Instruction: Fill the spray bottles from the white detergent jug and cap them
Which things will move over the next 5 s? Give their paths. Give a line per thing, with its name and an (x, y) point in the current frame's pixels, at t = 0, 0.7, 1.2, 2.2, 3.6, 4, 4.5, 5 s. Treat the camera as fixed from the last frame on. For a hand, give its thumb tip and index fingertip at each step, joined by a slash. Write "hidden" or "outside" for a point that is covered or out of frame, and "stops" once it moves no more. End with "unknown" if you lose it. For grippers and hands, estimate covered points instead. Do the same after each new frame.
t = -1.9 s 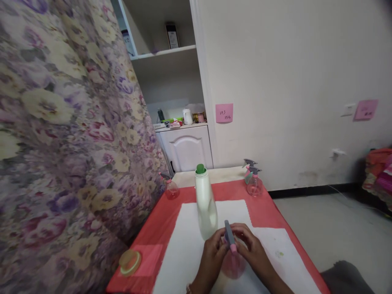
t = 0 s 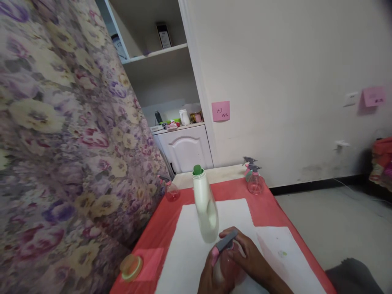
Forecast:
pink spray bottle with grey trigger: (227, 261) (225, 256) (226, 254) (227, 258) (228, 254) (228, 252) stops
left hand: (231, 277)/(222, 246) (235, 264)/(228, 243) (234, 263)/(229, 242) (232, 267)/(224, 245) (233, 267)/(225, 241) (233, 266)/(226, 241) (231, 266)/(223, 241) (229, 262)/(224, 239)
right hand: (228, 252)/(222, 240) (226, 249)/(228, 241) (226, 248)/(230, 241) (231, 250)/(229, 244) (233, 245)/(229, 243) (231, 243)/(230, 241) (230, 247)/(226, 236) (231, 240)/(232, 242)

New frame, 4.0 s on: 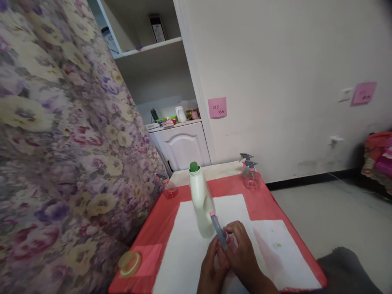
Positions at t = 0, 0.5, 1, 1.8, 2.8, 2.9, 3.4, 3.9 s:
pink spray bottle with grey trigger: (224, 246) (223, 245) (224, 244) (227, 238) stops
left hand: (229, 259)/(223, 235) (227, 259)/(219, 235) (224, 256)/(220, 234) (224, 229)/(227, 229) (223, 229)/(221, 237) stops

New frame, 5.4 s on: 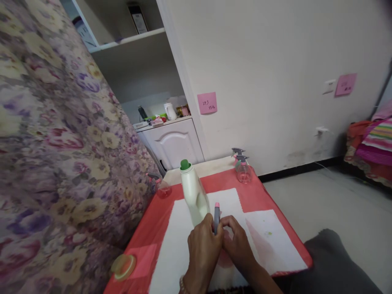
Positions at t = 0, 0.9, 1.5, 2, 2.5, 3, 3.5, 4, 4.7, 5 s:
left hand: (216, 226)/(215, 232) (216, 225)/(215, 230) (217, 226)/(216, 231) (217, 226)/(215, 230) (218, 225)/(216, 230) (217, 226)/(216, 231) (217, 226)/(216, 230) (217, 226)/(216, 230) (222, 242)/(215, 235) (225, 258)/(216, 229)
right hand: (219, 234)/(221, 230) (218, 234)/(217, 230) (220, 232)/(221, 231) (218, 234)/(219, 230) (220, 234)/(218, 229) (220, 233)/(219, 231) (219, 232)/(220, 230) (220, 234)/(219, 231) (221, 263)/(224, 227) (223, 258)/(224, 227)

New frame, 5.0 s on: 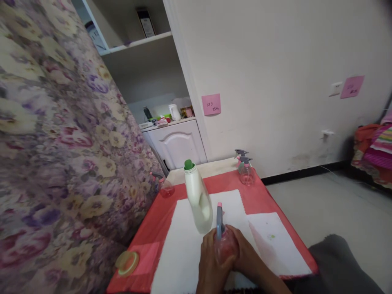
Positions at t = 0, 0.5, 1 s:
pink spray bottle with grey trigger: (225, 243) (218, 247) hidden
left hand: (228, 258)/(218, 229) (224, 267)/(211, 237) unknown
right hand: (226, 258)/(227, 227) (224, 259)/(224, 235) (223, 266)/(219, 251)

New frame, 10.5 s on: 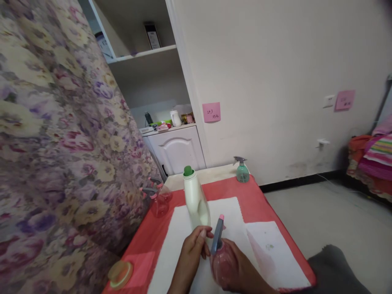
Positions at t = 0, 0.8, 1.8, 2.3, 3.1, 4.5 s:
left hand: (209, 232)/(216, 231) (221, 252)/(219, 244) (220, 253)/(221, 237) (221, 252)/(219, 238) (221, 247)/(216, 227) (212, 235)/(211, 224)
right hand: (219, 272)/(218, 241) (219, 275)/(217, 242) (221, 275)/(221, 242) (219, 278)/(218, 243) (216, 247)/(218, 244) (218, 279)/(219, 236)

